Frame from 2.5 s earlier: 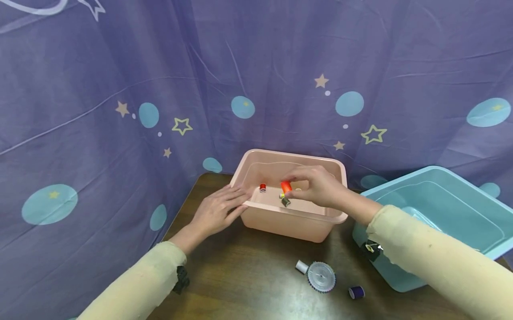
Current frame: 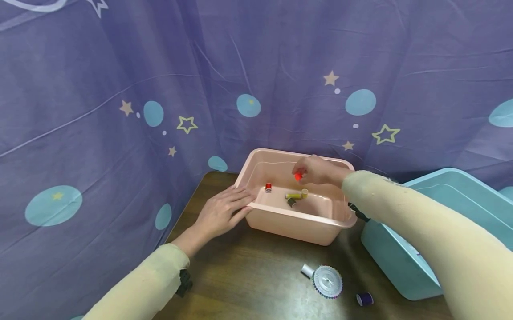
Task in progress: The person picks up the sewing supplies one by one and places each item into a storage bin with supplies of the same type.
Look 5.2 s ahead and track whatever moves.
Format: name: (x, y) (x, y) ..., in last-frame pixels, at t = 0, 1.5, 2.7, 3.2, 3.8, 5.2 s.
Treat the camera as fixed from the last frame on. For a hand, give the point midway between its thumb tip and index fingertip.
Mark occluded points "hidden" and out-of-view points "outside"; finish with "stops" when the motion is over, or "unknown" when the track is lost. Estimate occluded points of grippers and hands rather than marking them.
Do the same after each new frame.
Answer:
orange thread spool: (298, 177) (298, 205) stops
right hand: (290, 180) (284, 181) (266, 204) (271, 225) (278, 244) (296, 260)

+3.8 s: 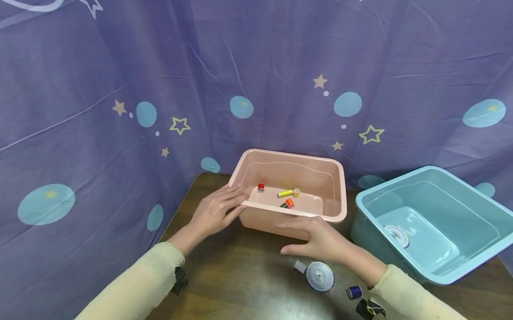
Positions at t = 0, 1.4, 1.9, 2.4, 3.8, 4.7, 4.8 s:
right hand: (272, 239) (290, 256) (292, 258) (295, 258) (292, 265) (289, 261) (288, 259)

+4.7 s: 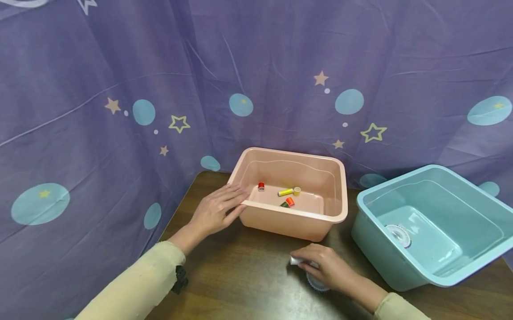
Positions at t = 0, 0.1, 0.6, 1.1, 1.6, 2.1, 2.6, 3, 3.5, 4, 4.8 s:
white thread spool: (296, 260) (295, 260) (291, 248) (294, 234) (309, 218) (319, 195) (310, 178) (301, 171) (292, 166) (287, 164) (279, 169)
right hand: (288, 261) (287, 259) (285, 249) (290, 235) (305, 220) (315, 199) (307, 180) (297, 173) (288, 169) (281, 166) (273, 172)

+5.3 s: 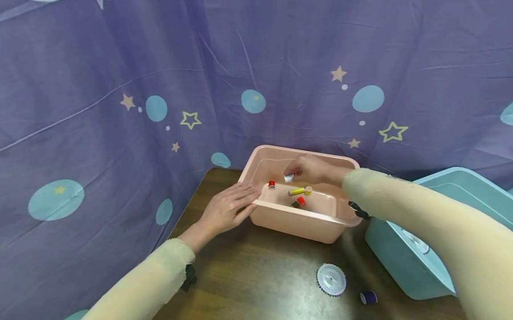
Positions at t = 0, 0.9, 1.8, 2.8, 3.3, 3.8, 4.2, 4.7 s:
white thread spool: (289, 178) (280, 195) stops
right hand: (283, 178) (285, 183) (289, 178) (295, 197) (311, 222) (326, 249) (337, 262) (349, 274)

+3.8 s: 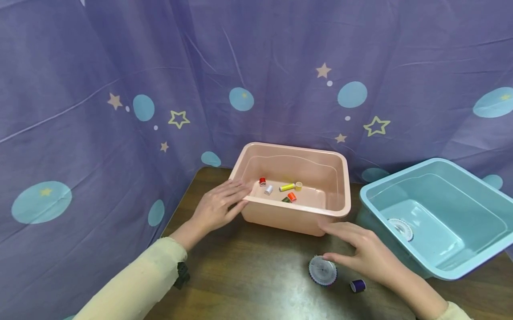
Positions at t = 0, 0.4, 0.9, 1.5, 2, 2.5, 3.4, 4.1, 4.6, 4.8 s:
purple thread spool: (358, 285) (358, 285) (358, 285) (358, 285) (358, 285) (355, 282) (341, 265) (331, 246) (329, 238) (329, 233)
right hand: (314, 241) (326, 253) (337, 264) (342, 277) (344, 283) (348, 284) (334, 266) (325, 246) (321, 237) (321, 231)

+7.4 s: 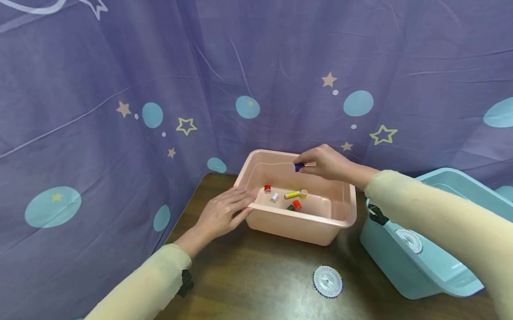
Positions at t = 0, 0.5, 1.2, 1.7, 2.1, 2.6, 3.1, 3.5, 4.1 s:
purple thread spool: (299, 165) (295, 171) (288, 183) (279, 203) stops
right hand: (290, 168) (287, 174) (280, 182) (287, 181) (296, 181) (307, 177) (332, 185) (355, 192) (394, 198)

